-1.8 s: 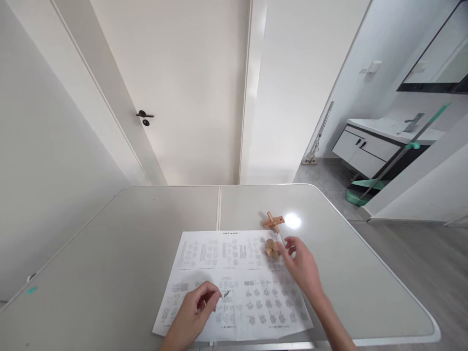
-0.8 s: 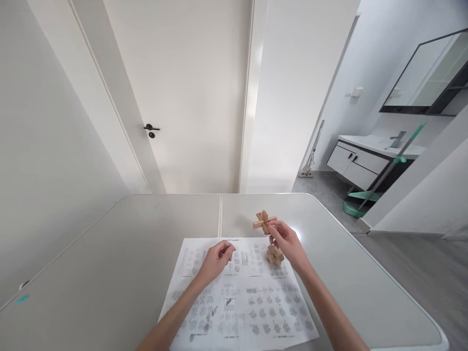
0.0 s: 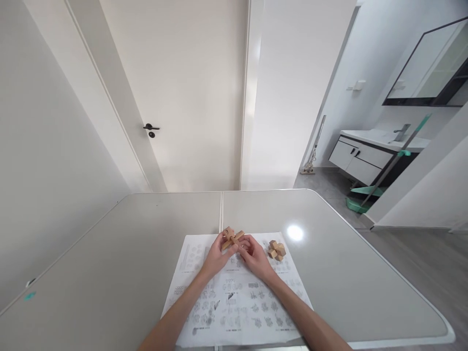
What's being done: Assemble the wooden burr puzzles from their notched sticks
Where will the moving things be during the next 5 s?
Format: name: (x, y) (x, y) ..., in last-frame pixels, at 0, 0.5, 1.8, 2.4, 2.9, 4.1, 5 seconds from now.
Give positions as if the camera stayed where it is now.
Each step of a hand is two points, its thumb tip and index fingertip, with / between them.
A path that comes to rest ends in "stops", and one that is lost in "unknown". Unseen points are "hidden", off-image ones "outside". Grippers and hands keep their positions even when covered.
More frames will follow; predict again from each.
flat slotted wooden slat: (232, 239) (230, 245) (236, 246) (235, 246) (238, 246) (240, 256) (239, 245)
left hand: (236, 245)/(234, 232) (241, 253)/(232, 230) (243, 265)/(239, 235) (234, 254)/(233, 238) (235, 254)/(236, 249) (236, 254)/(237, 257) (230, 241)/(242, 239)
right hand: (238, 245)/(238, 244) (247, 239)/(243, 248) (238, 253)/(238, 236) (234, 265)/(234, 240) (235, 264)/(235, 238) (242, 240)/(240, 248) (246, 236)/(243, 245)

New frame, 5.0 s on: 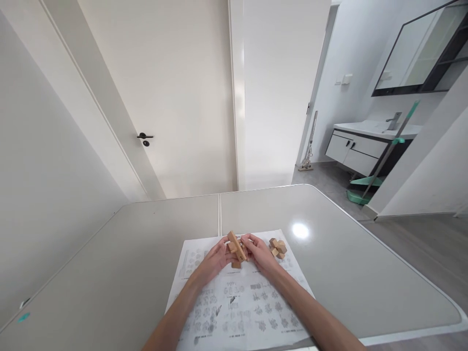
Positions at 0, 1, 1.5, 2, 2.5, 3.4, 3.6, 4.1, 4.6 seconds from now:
flat slotted wooden slat: (237, 246) (230, 248) (228, 248) (226, 249) (228, 253) (222, 257) (216, 256) (201, 256) (186, 255)
flat slotted wooden slat: (236, 262) (236, 262) (236, 259) (235, 253) (235, 253) (227, 255) (221, 254) (206, 251) (190, 248)
flat slotted wooden slat: (243, 248) (237, 246) (237, 246) (241, 265) (240, 263) (229, 255) (218, 249) (206, 246) (194, 240)
left hand: (227, 243)/(240, 239) (227, 244)/(234, 236) (226, 242)/(231, 237) (227, 243)/(226, 237) (226, 248)/(224, 238) (235, 259)/(232, 240) (228, 249)/(221, 236) (214, 240)/(204, 231) (224, 245)/(221, 236)
right hand: (243, 236)/(242, 246) (241, 238)/(241, 245) (242, 236)/(242, 243) (243, 238)/(248, 253) (242, 243)/(240, 242) (239, 249)/(235, 244) (241, 247)/(236, 244) (247, 244)/(240, 243) (257, 238)/(252, 235)

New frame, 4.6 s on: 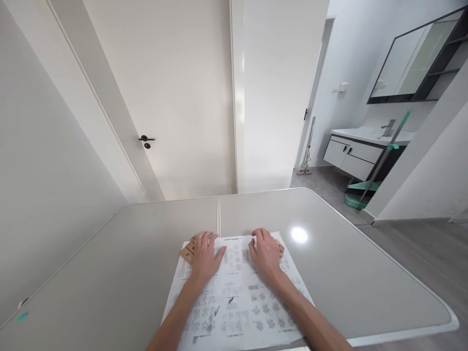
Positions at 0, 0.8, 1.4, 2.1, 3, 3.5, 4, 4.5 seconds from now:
light wooden notched-block burr puzzle: (279, 250) (250, 259) (235, 246) (231, 242) (232, 243) (231, 243) (233, 249) (233, 244)
left hand: (223, 246)/(220, 237) (248, 267)/(246, 248) (233, 243)/(237, 245) (230, 242)/(231, 231) (237, 253)/(233, 234) (237, 252)/(232, 233) (229, 253)/(240, 241) (233, 252)/(236, 234)
right hand: (256, 240)/(251, 237) (257, 232)/(255, 236) (250, 231)/(250, 238) (234, 249)/(240, 249) (234, 253)/(234, 257) (235, 252)/(235, 256) (234, 260)/(234, 273) (231, 254)/(235, 267)

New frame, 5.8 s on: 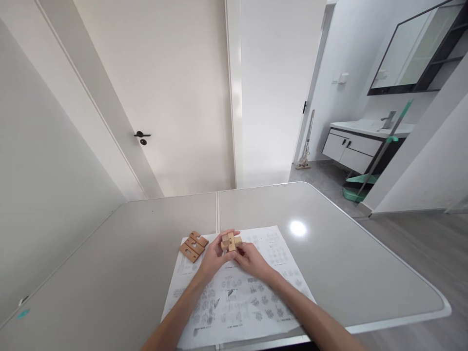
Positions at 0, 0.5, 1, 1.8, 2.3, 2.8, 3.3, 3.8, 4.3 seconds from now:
light wooden notched-block burr puzzle: (231, 242) (230, 240) (238, 231) (226, 238) (226, 236) (219, 238) stops
left hand: (236, 252)/(235, 231) (214, 229)/(211, 220) (225, 244)/(217, 229) (227, 242)/(229, 232) (229, 239)/(222, 233) (222, 240)/(213, 231) (220, 243)/(212, 234) (225, 247)/(220, 230) (224, 244)/(226, 235)
right hand: (232, 253)/(240, 259) (230, 247)/(238, 256) (236, 236)/(239, 247) (233, 244)/(230, 254) (234, 240)/(233, 241) (238, 240)/(243, 247) (237, 243)/(237, 243) (236, 248)/(227, 240) (235, 250)/(227, 237)

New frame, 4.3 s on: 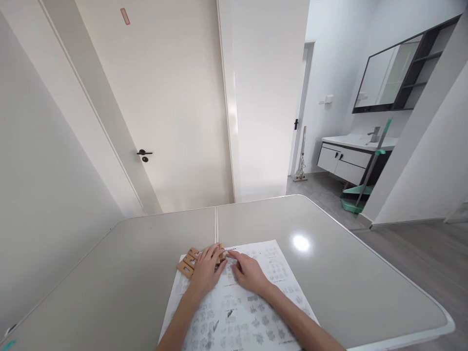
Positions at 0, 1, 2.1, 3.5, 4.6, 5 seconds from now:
flat slotted wooden slat: (185, 269) (178, 277) hidden hidden hidden (168, 281)
flat slotted wooden slat: (190, 260) (185, 268) hidden (185, 279) stops
flat slotted wooden slat: (194, 253) (190, 254) (190, 255) (191, 264) (191, 263) (188, 262)
light wooden notched-block burr puzzle: (221, 255) (211, 258) (205, 263) stops
left hand: (224, 261)/(226, 251) (216, 259)/(214, 246) (194, 252)/(191, 246) (191, 253)/(189, 246) (184, 251)/(187, 252) (184, 253)/(184, 263)

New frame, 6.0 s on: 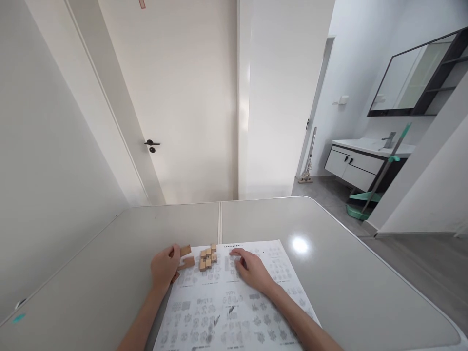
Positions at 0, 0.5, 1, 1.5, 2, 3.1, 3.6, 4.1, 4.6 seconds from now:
flat slotted wooden slat: (175, 270) (175, 270) (175, 270) (175, 270) (169, 270) (235, 239) (231, 241) (236, 243) (240, 244)
flat slotted wooden slat: (187, 263) (212, 274) (243, 262) (243, 270) (236, 247) (249, 235) (246, 238) (245, 251) (248, 251)
flat slotted wooden slat: (184, 251) (209, 245) (235, 251) (238, 253) (241, 244) (252, 236) (249, 237) (247, 242) (247, 242)
left hand: (176, 246)/(177, 259) (200, 237)/(195, 256) (224, 242)/(223, 257) (230, 250)/(231, 249) (175, 278)/(160, 259) (229, 238)/(231, 236) (230, 245)/(224, 238) (227, 245)/(230, 236) (234, 254)/(231, 234)
right hand: (239, 262)/(232, 253) (235, 254)/(231, 258) (239, 252)/(240, 260) (240, 253)/(231, 261) (240, 251)/(239, 254) (255, 234)/(251, 243) (252, 236)/(247, 245) (247, 240)/(245, 251) (248, 242)/(249, 249)

